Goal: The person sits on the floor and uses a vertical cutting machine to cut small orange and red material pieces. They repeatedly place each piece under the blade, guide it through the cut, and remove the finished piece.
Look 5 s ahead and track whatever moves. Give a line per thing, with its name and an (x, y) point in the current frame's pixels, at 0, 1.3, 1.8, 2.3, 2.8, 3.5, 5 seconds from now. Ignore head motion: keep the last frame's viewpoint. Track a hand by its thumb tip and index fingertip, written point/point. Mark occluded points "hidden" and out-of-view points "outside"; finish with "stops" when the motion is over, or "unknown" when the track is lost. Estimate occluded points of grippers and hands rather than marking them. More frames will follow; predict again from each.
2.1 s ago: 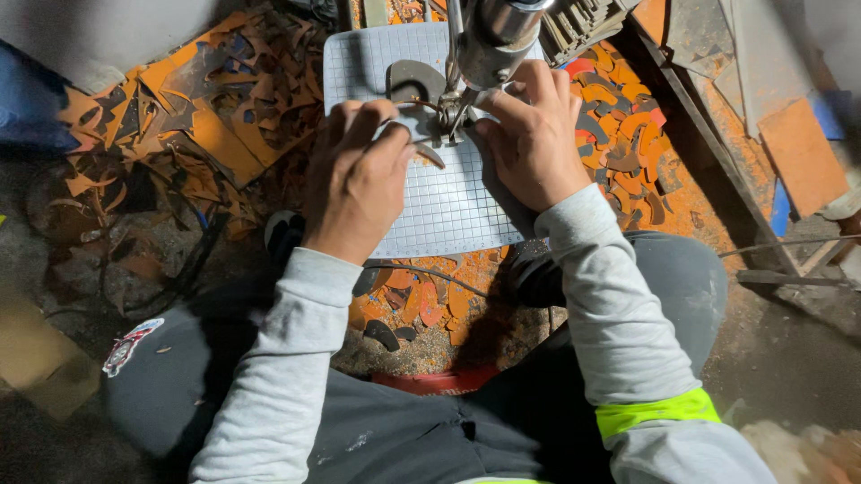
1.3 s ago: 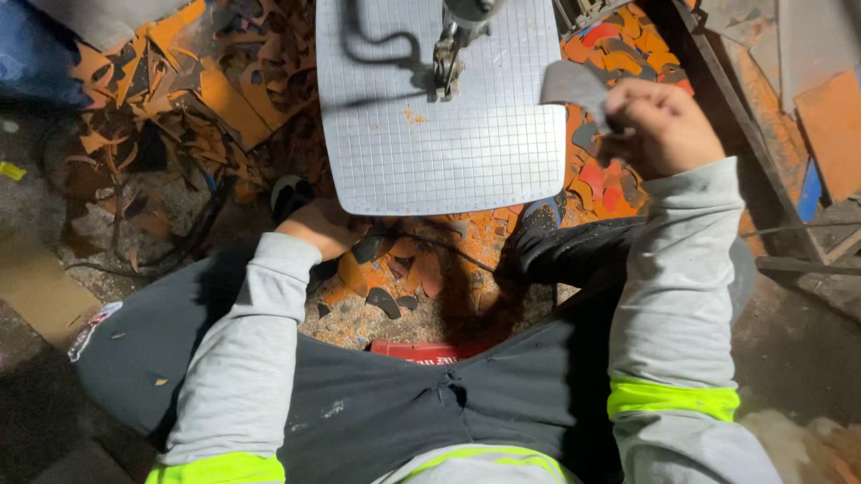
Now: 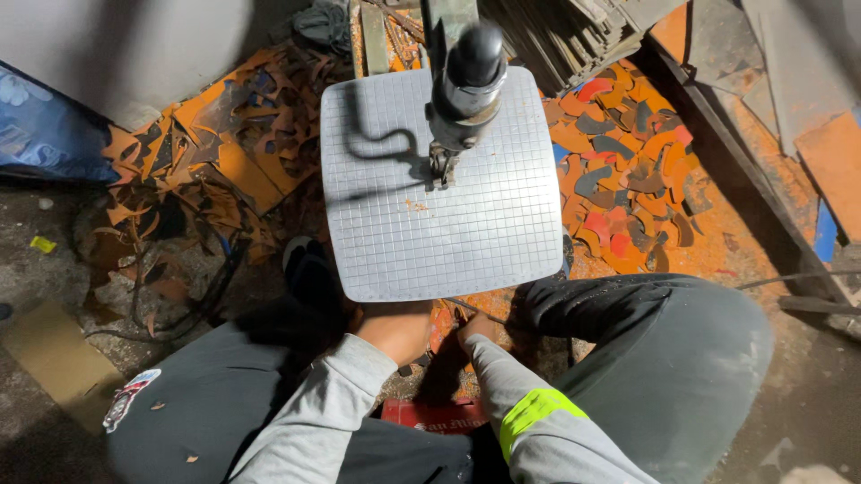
orange curved material piece: hidden (481, 263) (453, 236) (445, 230) (444, 227) (445, 225) (451, 217)
left hand: (430, 331)/(420, 333) (446, 295)/(443, 255) (436, 276)/(425, 270) (431, 270)/(423, 263) (430, 266)/(422, 261) (431, 266)/(424, 263) (426, 264)/(426, 252)
right hand: (456, 325)/(473, 310) (513, 255)/(528, 219) (474, 260)/(476, 216) (465, 247)/(467, 205) (464, 244)/(466, 202) (467, 239)/(461, 200) (471, 237)/(482, 209)

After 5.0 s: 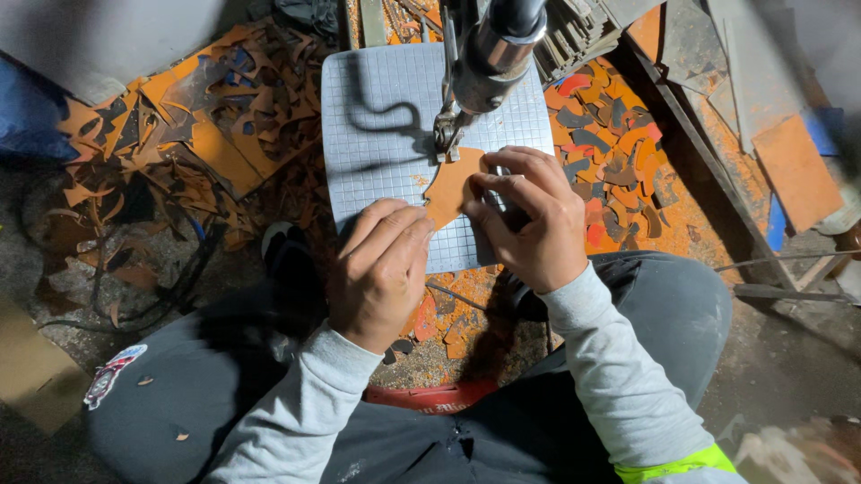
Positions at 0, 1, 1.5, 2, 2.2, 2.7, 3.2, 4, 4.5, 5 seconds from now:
orange curved material piece: (451, 186) (456, 177) (459, 173) (461, 169) (459, 168) (456, 167) (455, 166) (458, 158) (457, 156) (455, 150)
left hand: (426, 231)/(427, 218) (439, 225)/(440, 210) (441, 221)/(444, 205) (443, 216)/(444, 200) (443, 216)/(443, 198) (442, 214)/(441, 194) (444, 210)/(443, 192) (437, 181)/(416, 88) (438, 175)/(424, 124) (437, 172)/(422, 130)
right hand: (468, 207)/(481, 178) (466, 203)/(482, 165) (473, 201)/(476, 176) (462, 217)/(475, 177) (458, 216)/(473, 173) (458, 212)/(468, 165) (459, 208)/(469, 157) (460, 202)/(471, 148) (463, 197)/(470, 156) (464, 192)/(470, 163)

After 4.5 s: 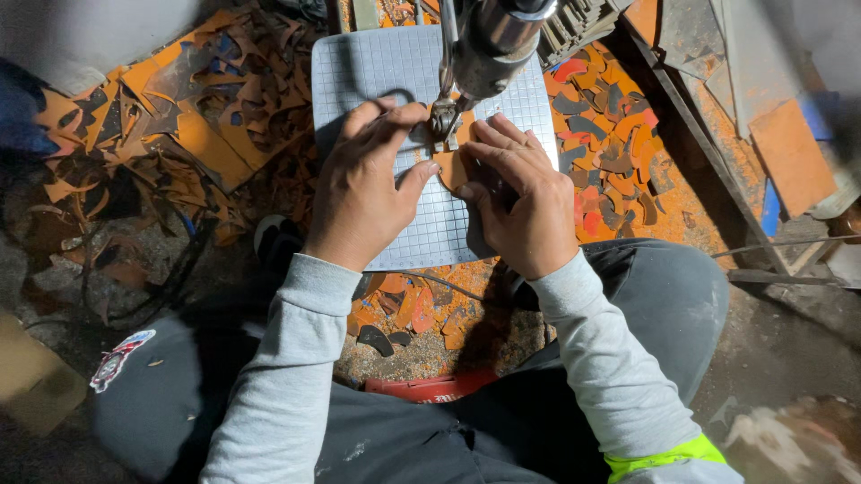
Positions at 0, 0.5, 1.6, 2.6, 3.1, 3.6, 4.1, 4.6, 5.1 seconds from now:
orange curved material piece: (456, 148) (454, 142) (443, 127) (429, 110) (423, 105) (417, 103) (414, 102) (410, 105) (529, 134)
left hand: (436, 168)/(422, 116) (436, 164)/(420, 122) (436, 155)/(418, 118) (429, 153)/(410, 120) (423, 151)/(407, 121) (415, 153)/(405, 122) (410, 153)/(403, 124) (414, 166)/(400, 154) (306, 264)/(288, 252)
right hand: (462, 190)/(469, 148) (463, 185)/(469, 156) (463, 174)/(470, 146) (473, 162)/(475, 142) (470, 156)/(471, 137) (474, 148)/(473, 127) (473, 143)/(473, 121) (475, 135)/(488, 120) (549, 156)/(565, 148)

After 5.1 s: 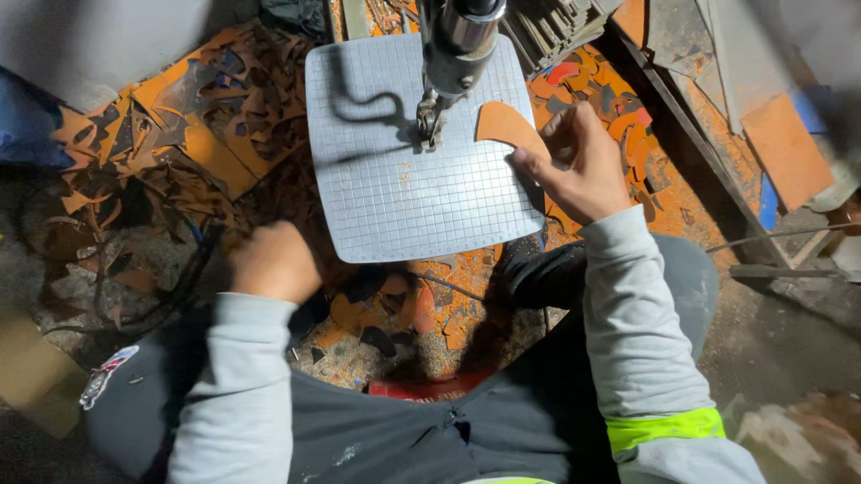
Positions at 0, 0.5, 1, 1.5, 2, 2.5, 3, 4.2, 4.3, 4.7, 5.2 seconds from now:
orange jagged material piece: hidden hidden hidden hidden hidden (445, 204) (449, 194) (434, 184) stops
left hand: (304, 264)/(287, 253) (388, 290)/(372, 294) (400, 292)/(387, 290) (416, 301)/(398, 293) (395, 231)/(402, 208) (416, 202)/(399, 174) (429, 242)/(423, 207) (418, 230)/(413, 202) (417, 229)/(412, 201) (415, 225)/(412, 197) (415, 222)/(412, 196)
right hand: (531, 148)/(548, 140) (559, 175)/(562, 166) (423, 242)/(433, 224) (408, 258)/(411, 237) (461, 260)/(450, 249) (492, 215)/(486, 181) (478, 170)/(487, 156) (442, 225)/(458, 158) stops

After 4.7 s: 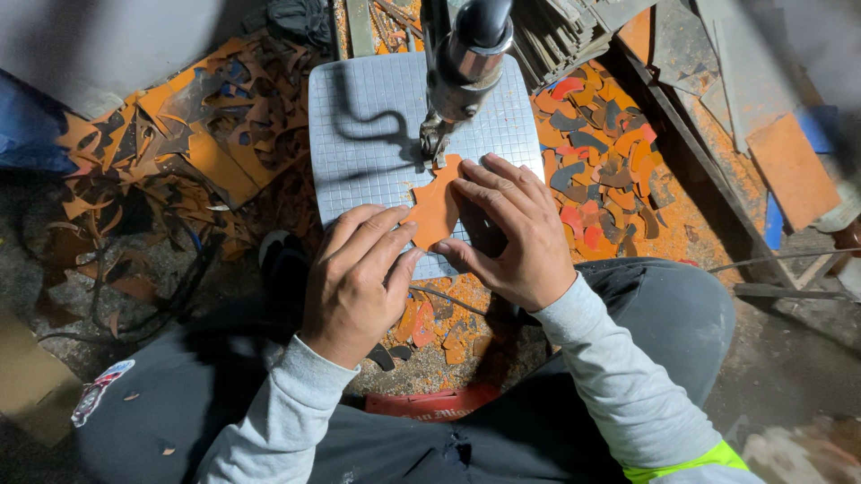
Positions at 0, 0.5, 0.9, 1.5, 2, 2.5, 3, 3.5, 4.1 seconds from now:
left hand: (414, 252)/(411, 223) (413, 249)/(411, 223) (416, 249)/(411, 222) (416, 248)/(412, 221) (417, 247)/(412, 220) (420, 245)/(413, 218) (424, 242)/(416, 216) (427, 236)/(419, 212) (421, 241)/(416, 219)
right hand: (442, 250)/(459, 181) (440, 247)/(457, 179) (439, 246)/(458, 179) (441, 243)/(457, 177) (439, 241)/(456, 174) (439, 241)/(453, 170) (443, 234)/(456, 168) stops

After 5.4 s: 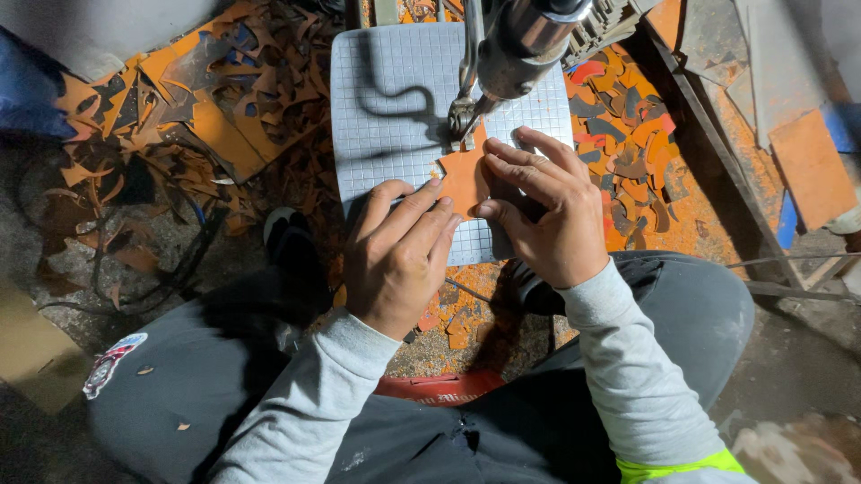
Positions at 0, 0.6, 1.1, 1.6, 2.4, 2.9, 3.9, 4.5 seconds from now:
orange jagged material piece: (464, 175) (465, 171) (466, 167) (467, 163) (468, 153) (472, 147) (471, 139) (471, 135)
left hand: (453, 221)/(448, 198) (448, 219)/(445, 195) (445, 217)/(447, 192) (447, 220)/(450, 192) (430, 184)/(437, 149) (422, 160)/(435, 114) (420, 159)/(430, 116) (420, 155)/(428, 114)
right hand: (478, 211)/(489, 156) (464, 216)/(489, 166) (471, 212)/(488, 159) (479, 202)/(487, 156) (493, 190)/(487, 158) (491, 180)/(489, 153) (487, 168)/(489, 144) (487, 159)/(489, 137)

